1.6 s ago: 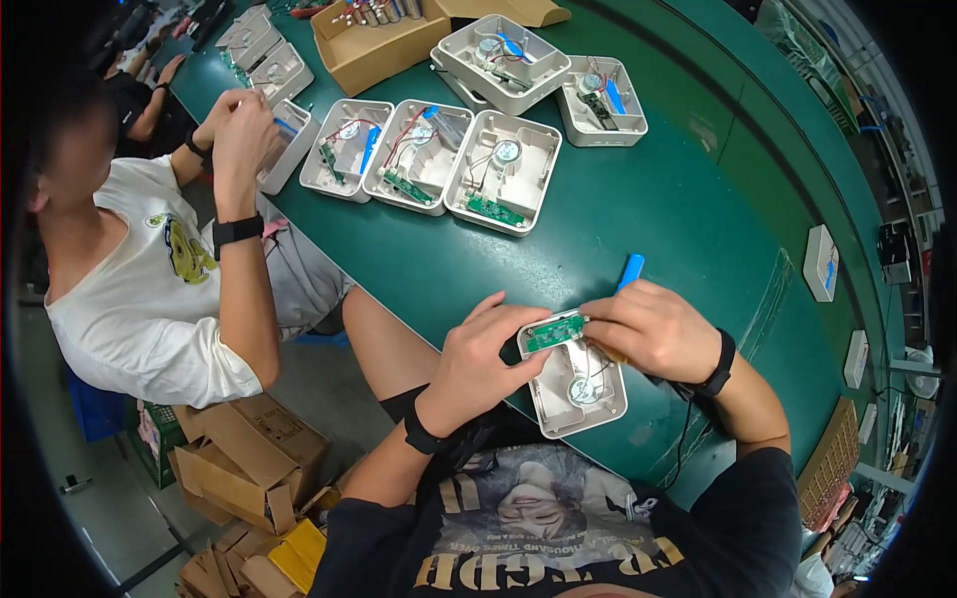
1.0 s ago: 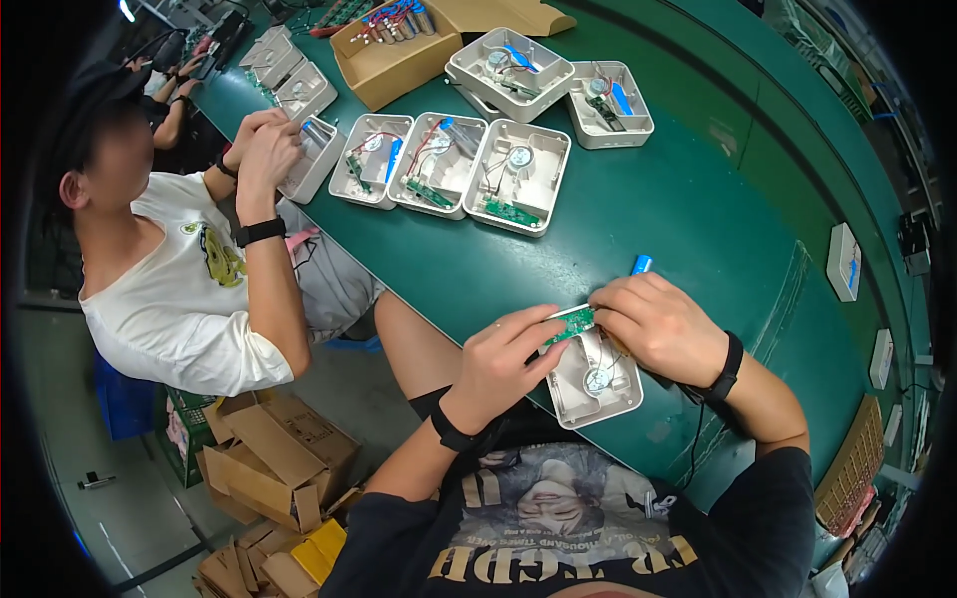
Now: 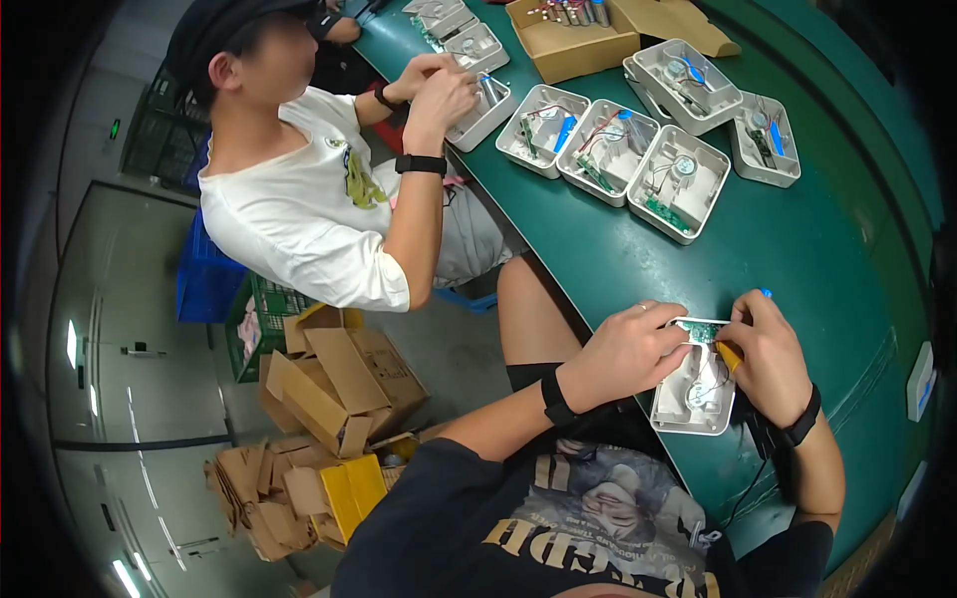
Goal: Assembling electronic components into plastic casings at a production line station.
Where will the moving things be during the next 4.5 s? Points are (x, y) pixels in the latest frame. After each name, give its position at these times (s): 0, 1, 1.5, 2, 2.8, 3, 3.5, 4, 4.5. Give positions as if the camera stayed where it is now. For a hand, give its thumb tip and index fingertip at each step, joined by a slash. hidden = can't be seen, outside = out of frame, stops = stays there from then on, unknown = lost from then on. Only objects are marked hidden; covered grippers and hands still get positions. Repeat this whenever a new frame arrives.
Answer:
white plastic casing: (694, 380) (748, 347) (721, 352) (703, 355) (723, 335) (727, 344) (715, 356) (700, 352) (727, 381)
blue battery: (766, 293) (764, 303) (751, 305) (763, 299) (763, 299) (751, 293) (749, 326) (708, 338) (735, 366)
green circuit board: (695, 332) (668, 318) (682, 322) (705, 325) (674, 309) (668, 310) (666, 322) (666, 321) (691, 326)
left hand: (677, 345)/(673, 336) (652, 344)/(650, 334) (666, 347)/(661, 342) (682, 346)/(674, 345) (659, 334)/(654, 330) (655, 335)/(650, 331) (648, 347)/(646, 338) (651, 345)/(647, 338) (666, 344)/(670, 328)
right hand: (723, 355)/(719, 336) (745, 351)/(745, 322) (763, 336)/(757, 307) (741, 370)/(741, 348) (722, 366)/(712, 344) (750, 330)/(745, 307) (731, 350)/(738, 317) (703, 359)/(704, 324) (736, 380)/(733, 361)

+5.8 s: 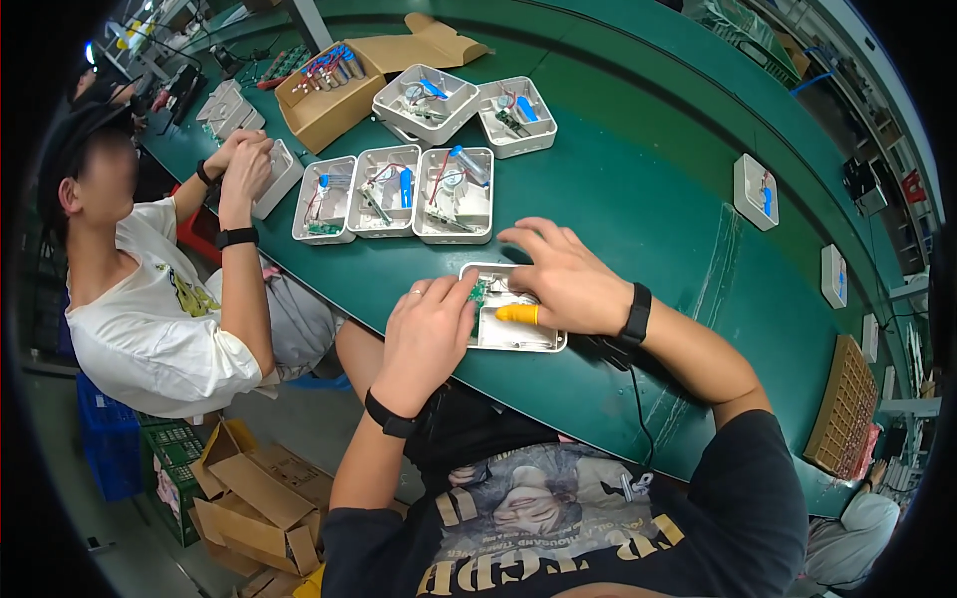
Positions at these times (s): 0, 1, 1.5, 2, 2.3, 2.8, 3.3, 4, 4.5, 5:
white plastic casing: (513, 309) (520, 346) (522, 349) (518, 346) (511, 348) (495, 348) (468, 188) (351, 75) (317, 94) (317, 94)
white plastic casing: (455, 193) (455, 193) (455, 193) (455, 193) (455, 193) (455, 193) (455, 193) (455, 193) (455, 193) (478, 243)
green circuit board: (478, 293) (488, 312) (497, 309) (490, 314) (478, 327) (456, 333) (442, 161) hidden hidden hidden
left hand: (470, 306)/(474, 274) (483, 324)/(488, 293) (483, 320)/(488, 295) (471, 325)/(478, 303) (464, 343)/(467, 318) (448, 347)/(446, 325) (388, 267)/(381, 249) (410, 266)/(407, 260) (402, 266)/(400, 257) (445, 290)/(435, 279)
right hand: (515, 305)/(514, 279) (546, 323)/(546, 321) (556, 325)/(555, 323) (555, 333)/(551, 325) (568, 331)/(557, 309) (531, 327)/(508, 303) (540, 187)/(522, 192) (393, 54)/(394, 67) (444, 123)/(451, 120) (505, 316)/(494, 298)

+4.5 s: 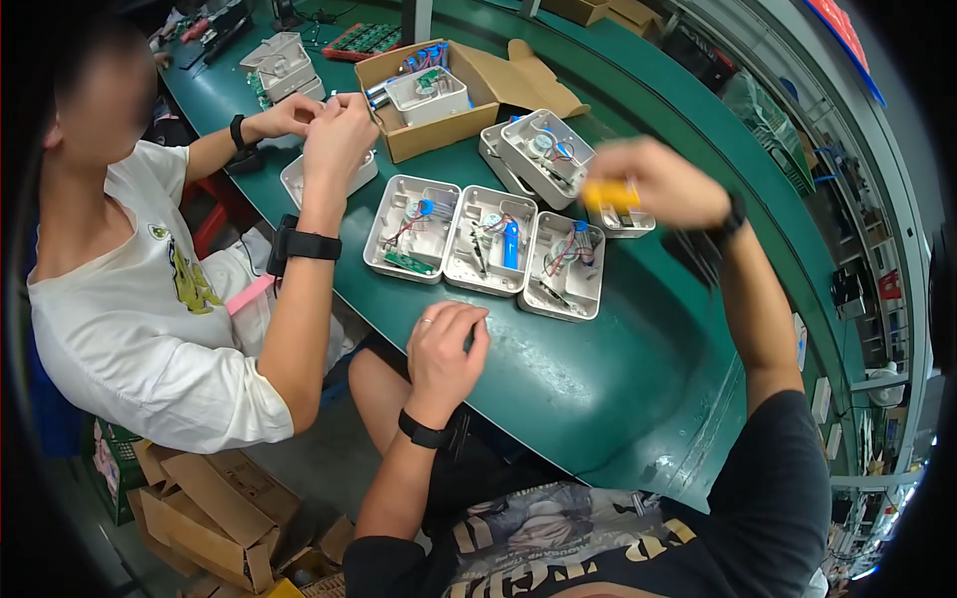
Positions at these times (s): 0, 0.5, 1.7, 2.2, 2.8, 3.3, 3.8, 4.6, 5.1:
white plastic casing: (564, 265) (566, 321) (581, 360) (579, 365) (585, 371) (587, 387) (592, 377) (579, 374) (580, 375)
blue battery: (583, 241) (583, 241) (583, 241) (583, 241) (583, 241) (583, 241) (583, 241) (583, 241) (625, 315)
green circuit board: (555, 295) (555, 295) (570, 345) (584, 337) (578, 335) (568, 354) (578, 346) (559, 344) (560, 344)
left hand: (479, 324)/(481, 315) (529, 362)/(521, 350) (558, 341)/(549, 341) (561, 339)/(546, 316) (550, 371)/(547, 328) (554, 370)/(553, 342) (564, 364)/(567, 355) (539, 372)/(540, 364) (541, 368)/(541, 363)
right hand: (582, 199)/(579, 192) (576, 394)/(571, 376) (629, 330)/(615, 317) (606, 350)/(598, 337) (605, 341)/(602, 326) (603, 353)/(599, 343) (602, 348)/(596, 339) (596, 388)/(593, 359) (619, 337)/(608, 307)

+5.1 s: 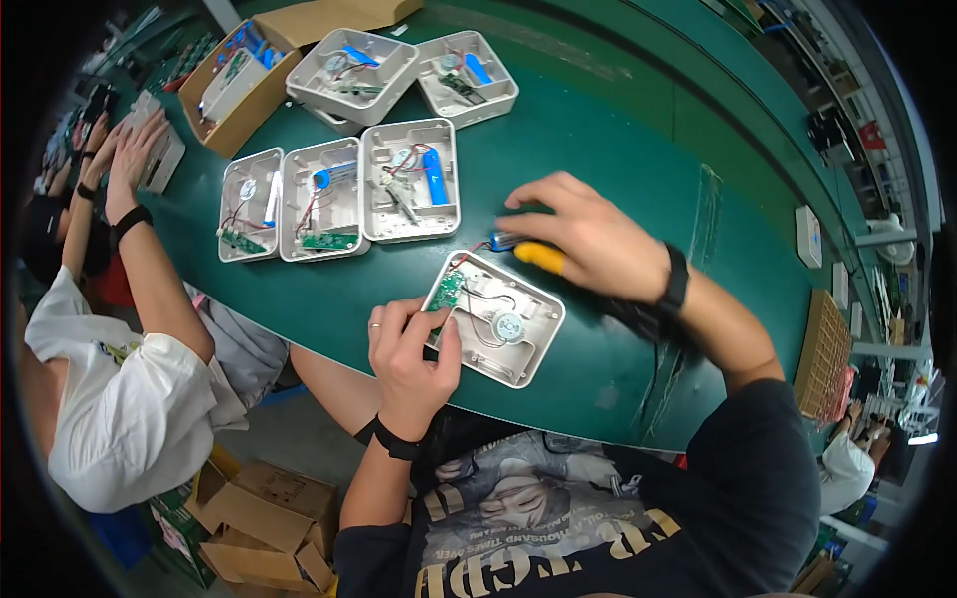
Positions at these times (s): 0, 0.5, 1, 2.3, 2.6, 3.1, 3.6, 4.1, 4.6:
white plastic casing: (495, 318) (477, 323) (467, 326) (478, 346) (479, 346) (475, 348) (471, 341) (499, 344) (646, 209)
blue battery: (505, 241) (470, 264) (470, 264) (502, 330) (495, 332) (481, 315) (479, 315) (602, 248) (669, 210)
left hand: (445, 322)/(441, 317) (449, 319)/(445, 312) (430, 316)/(425, 310) (452, 325)/(450, 319) (456, 325)/(451, 318) (456, 326)/(452, 318) (456, 321)/(452, 314) (427, 326)/(427, 320) (462, 261)/(450, 222)
right hand: (531, 261)/(505, 228) (526, 310)/(505, 285) (547, 312)/(515, 275) (528, 328)/(506, 285) (523, 322)/(498, 293) (513, 316)/(492, 287) (523, 311)/(495, 289) (481, 306)/(472, 256) (670, 214)/(649, 214)

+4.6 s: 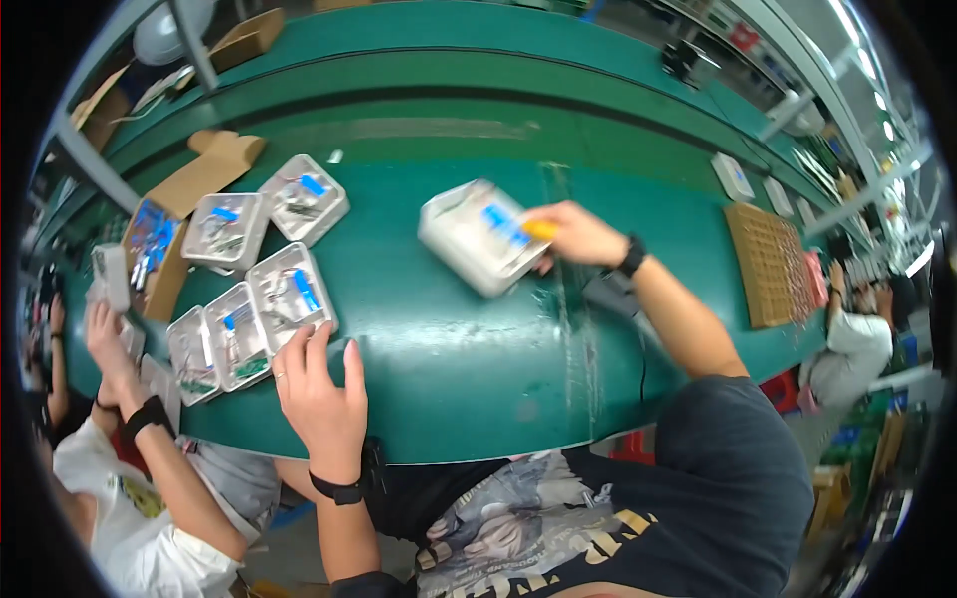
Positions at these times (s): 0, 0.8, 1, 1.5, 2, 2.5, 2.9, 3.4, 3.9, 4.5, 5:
white plastic casing: (483, 236) (536, 139) stops
white plastic casing: (292, 296) (374, 367) (379, 373) (389, 385) (408, 365) (402, 376) (402, 376) (393, 371) (400, 371) (421, 389) (423, 396)
blue battery: (505, 226) (550, 140) stops
blue battery: (305, 290) (305, 290) (409, 397) (421, 392) (420, 279) (373, 300) stops
green circuit board: (274, 326) (274, 326) (274, 326) (274, 326) (359, 382) (350, 372) (348, 378) (342, 362) (352, 363) (356, 387) (358, 394)
left hand: (346, 352)/(323, 326) (401, 431)/(385, 421) (408, 434)/(394, 425) (409, 434)/(393, 422) (365, 379)/(352, 361) (351, 384)/(335, 363) (360, 395)/(320, 378) (383, 408)/(325, 375) (375, 392)/(334, 356) (384, 396)/(355, 366) (385, 398)/(363, 384)
right hand: (519, 226)/(504, 235) (433, 382)/(410, 379) (420, 390)/(403, 380) (438, 392)/(419, 379) (427, 255)/(414, 273) (388, 307)/(368, 307) (390, 352)/(370, 358) (381, 340)/(374, 332) (390, 337)/(371, 329) (402, 360)/(380, 356) (403, 368)/(383, 363)

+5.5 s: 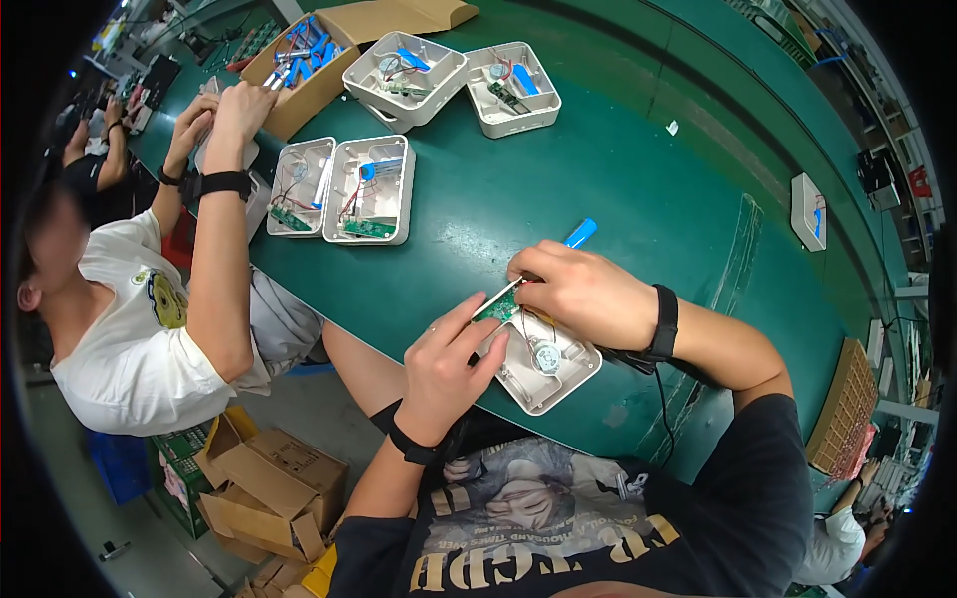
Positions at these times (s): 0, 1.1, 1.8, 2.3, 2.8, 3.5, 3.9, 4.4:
white plastic casing: (541, 351) (527, 347) (498, 323) (510, 335) (512, 332) (513, 335) (513, 334) (529, 322)
blue battery: (579, 235) (579, 235) (579, 235) (543, 262) (563, 282) (534, 312) (542, 321) (560, 307)
green circuit board: (498, 309) (494, 306) (462, 295) (470, 298) (472, 297) (473, 303) (472, 304) (488, 292)
left hand: (500, 333)/(492, 323) (489, 332)/(487, 323) (464, 319)/(458, 319) (469, 327)/(463, 324) (468, 325)/(464, 321) (475, 326)/(470, 324) (475, 327)/(468, 324) (490, 310)/(484, 301)
right hand: (534, 312)/(529, 300) (538, 301)/(527, 291) (524, 335)/(516, 308) (553, 303)/(536, 286) (548, 286)/(533, 261) (533, 317)/(521, 298) (521, 317)/(510, 294) (572, 314)/(556, 292)

